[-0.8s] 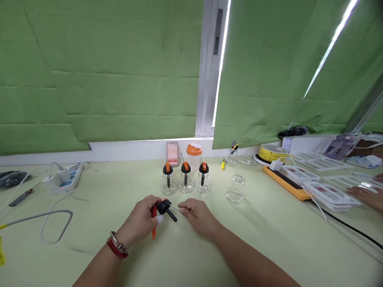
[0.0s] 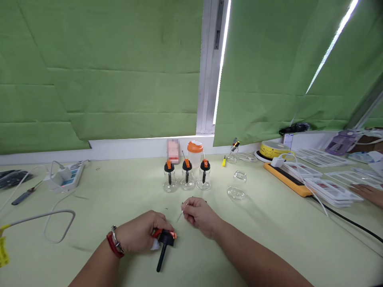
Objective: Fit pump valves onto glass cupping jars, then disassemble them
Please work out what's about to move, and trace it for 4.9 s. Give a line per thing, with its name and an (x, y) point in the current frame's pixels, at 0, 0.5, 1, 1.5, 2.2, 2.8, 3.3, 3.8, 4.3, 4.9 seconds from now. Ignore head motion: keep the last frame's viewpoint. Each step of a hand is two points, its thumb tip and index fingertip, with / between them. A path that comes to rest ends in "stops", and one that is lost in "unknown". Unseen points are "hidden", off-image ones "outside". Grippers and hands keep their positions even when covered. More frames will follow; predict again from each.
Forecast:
black pump cap with metal spout: (167, 238) (141, 199) (143, 199) (146, 199) (174, 186) (176, 183) (137, 194) (128, 218) (104, 221) (125, 215)
orange pump lever: (158, 232) (135, 211) (139, 214) (141, 215) (150, 209) (152, 216) (150, 210) stops
thin metal piston rod: (180, 216) (173, 213) (168, 209) (168, 209) (168, 209) (168, 209) (168, 209) (168, 209) (168, 209) hidden
clear glass jar: (204, 180) (204, 180) (204, 180) (204, 180) (204, 180) (204, 180) (204, 180) (204, 179) (212, 180) (185, 242)
black pump cap with metal spout: (205, 166) (205, 166) (205, 166) (205, 166) (205, 166) (205, 166) (205, 166) (205, 165) (213, 172) (175, 214)
orange pump lever: (206, 163) (206, 163) (206, 163) (206, 163) (206, 163) (206, 163) (206, 163) (206, 162) (215, 168) (171, 209)
black pump tube: (204, 178) (204, 178) (204, 178) (204, 178) (204, 178) (204, 178) (204, 178) (204, 177) (198, 194) (185, 234)
left hand: (158, 244)/(169, 244) (140, 206)/(141, 203) (143, 206)/(144, 203) (146, 208)/(146, 207) (158, 206)/(157, 201) (151, 196)/(149, 199) (146, 196)/(144, 189) (127, 209)/(125, 209) (139, 196)/(135, 193) (123, 207)/(122, 210)
right hand: (181, 206)/(184, 210) (162, 221)/(159, 222) (169, 219)/(165, 212) (172, 224)/(162, 216) (180, 192)/(178, 186) (184, 191)/(180, 185) (177, 200)/(170, 191) (200, 182)/(207, 171) (205, 180)/(212, 172) (180, 248)/(181, 220)

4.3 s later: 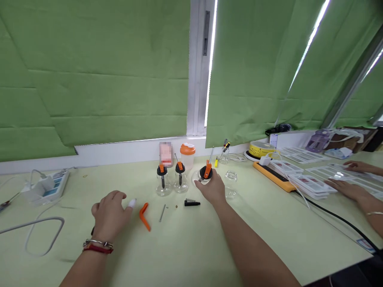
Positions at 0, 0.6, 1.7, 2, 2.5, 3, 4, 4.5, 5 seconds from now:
black pump cap with metal spout: (93, 231) (116, 223) stops
clear glass jar: (205, 181) (179, 245) (150, 259) (150, 260) (146, 255) (146, 250) (145, 248) (145, 241) (145, 234)
black pump cap with metal spout: (206, 173) (168, 217) (153, 215) (154, 217) (151, 214) (149, 212) (149, 211) (140, 209) (133, 205)
orange pump lever: (208, 169) (164, 212) (166, 216) (167, 216) (165, 217) (164, 215) (162, 213) (154, 205) (146, 195)
black pump tube: (192, 196) (179, 236) (150, 254) (150, 252) (148, 248) (147, 244) (147, 242) (143, 235) (142, 226)
small metal nozzle tip: hidden hidden (185, 202) (183, 204) (178, 207) (178, 205) (180, 203) (176, 207) (178, 209)
left hand: (131, 202)/(127, 199) (114, 215)/(113, 218) (158, 217)/(163, 208) (160, 215)/(163, 209) (158, 212)/(161, 209) (158, 209)/(161, 208) (156, 207)/(159, 206) (146, 201)/(149, 199) (133, 195)/(139, 192)
right hand: (198, 181)/(205, 173) (174, 252)/(174, 223) (185, 195)/(186, 211) (182, 197)/(185, 209) (177, 202)/(180, 206) (178, 199)/(180, 207) (179, 202)/(181, 202) (175, 213)/(178, 209) (162, 227)/(155, 225)

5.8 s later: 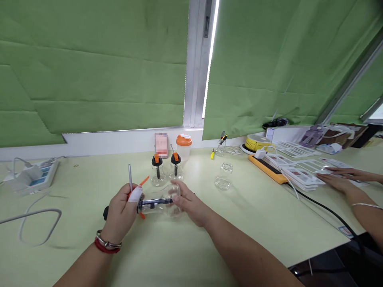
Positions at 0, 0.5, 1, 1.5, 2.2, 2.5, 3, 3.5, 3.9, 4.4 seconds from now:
clear glass jar: (164, 203) (163, 202) (152, 205) (171, 188) (168, 193) (166, 197) (188, 174) (201, 172) stops
black pump cap with metal spout: (139, 205) (139, 205) (129, 208) (142, 181) (142, 183) (139, 189) (121, 186) (123, 187) (126, 190) (128, 191)
orange pump lever: (144, 182) (145, 182) (144, 190) (137, 179) (141, 197) (141, 182) (115, 172) (120, 174) (125, 175) (128, 176)
black pump tube: (159, 202) (158, 202) (149, 204) (167, 183) (164, 188) (159, 200) (141, 176) (143, 178) (148, 183) (150, 185)
left hand: (142, 188)/(142, 194) (142, 188)/(142, 194) (139, 188)/(141, 198) (144, 194)/(148, 182) (130, 199)/(136, 204) (142, 193)/(135, 195) (123, 180)/(115, 177) (125, 180)/(119, 179) (130, 181)/(121, 179) (131, 182)/(123, 179)
right hand: (171, 207)/(170, 182) (167, 212)/(169, 186) (164, 215)/(160, 218) (181, 195)/(182, 189) (173, 209)/(178, 180) (169, 216)/(174, 184) (188, 185)/(196, 164) (195, 180)/(208, 170) (200, 180)/(214, 166) (196, 180)/(193, 179)

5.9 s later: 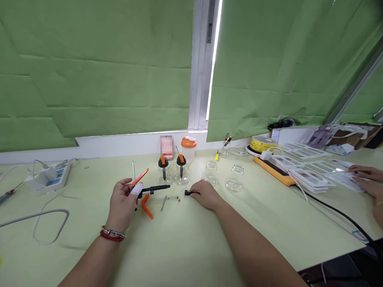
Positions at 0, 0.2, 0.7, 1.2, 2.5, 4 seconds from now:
black pump cap with metal spout: (139, 192) (143, 195) (157, 200) (161, 205) (164, 210) (162, 209)
orange pump lever: (139, 178) (145, 179) (149, 198) (165, 225) (171, 229) (170, 227)
black pump tube: (159, 188) (163, 190) (180, 200) (179, 205) stops
left hand: (142, 184)/(134, 180) (147, 184)/(140, 182) (154, 202)/(153, 183) (170, 209)/(168, 212) (171, 210)/(170, 217) (169, 210)/(170, 217)
right hand: (192, 193)/(189, 192) (183, 195)/(180, 180) (178, 201)/(176, 208) (180, 205)/(176, 208) (180, 209)/(175, 207) (180, 209)/(176, 206)

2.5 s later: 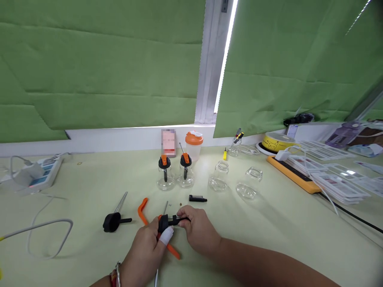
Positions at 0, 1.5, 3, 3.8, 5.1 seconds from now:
black pump cap with metal spout: (163, 223) (162, 223) (172, 247) (174, 228) (175, 229)
orange pump lever: (172, 250) (171, 247) (161, 278) (171, 257) (171, 260)
black pump tube: (181, 219) (181, 218) (191, 214) (203, 205) (206, 211)
thin metal piston rod: hidden hidden (186, 250) (187, 227) (187, 229)
left hand: (173, 225)/(171, 233) (170, 226)/(171, 233) (175, 262)/(174, 257) (179, 236)/(180, 232) (180, 237)/(181, 234)
right hand: (183, 222)/(178, 218) (183, 221)/(178, 218) (191, 214)/(189, 216) (205, 204)/(206, 207) (204, 217)/(205, 210)

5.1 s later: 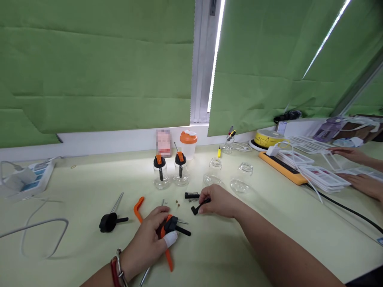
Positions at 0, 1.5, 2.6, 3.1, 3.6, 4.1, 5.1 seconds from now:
black pump cap with metal spout: (171, 224) (169, 227) (172, 283) (159, 221) (176, 199) (163, 229) (157, 236)
orange pump lever: (168, 253) (167, 258) (160, 278) (140, 250) (124, 211) (123, 223) (126, 212)
black pump tube: (200, 206) (192, 205) stops
thin metal piston rod: (183, 223) (179, 225) hidden hidden (160, 210) stops
left hand: (176, 232)/(177, 229) (175, 233)/(176, 227) outside (158, 237)/(162, 234) (128, 198)/(128, 207) (126, 207)/(124, 220) (164, 252)/(178, 220)
right hand: (200, 211)/(200, 205) (184, 222)/(185, 233) (161, 215)/(158, 218) (167, 201)/(159, 208) (178, 205)/(174, 202) (172, 235)/(161, 228) (166, 241)/(160, 225)

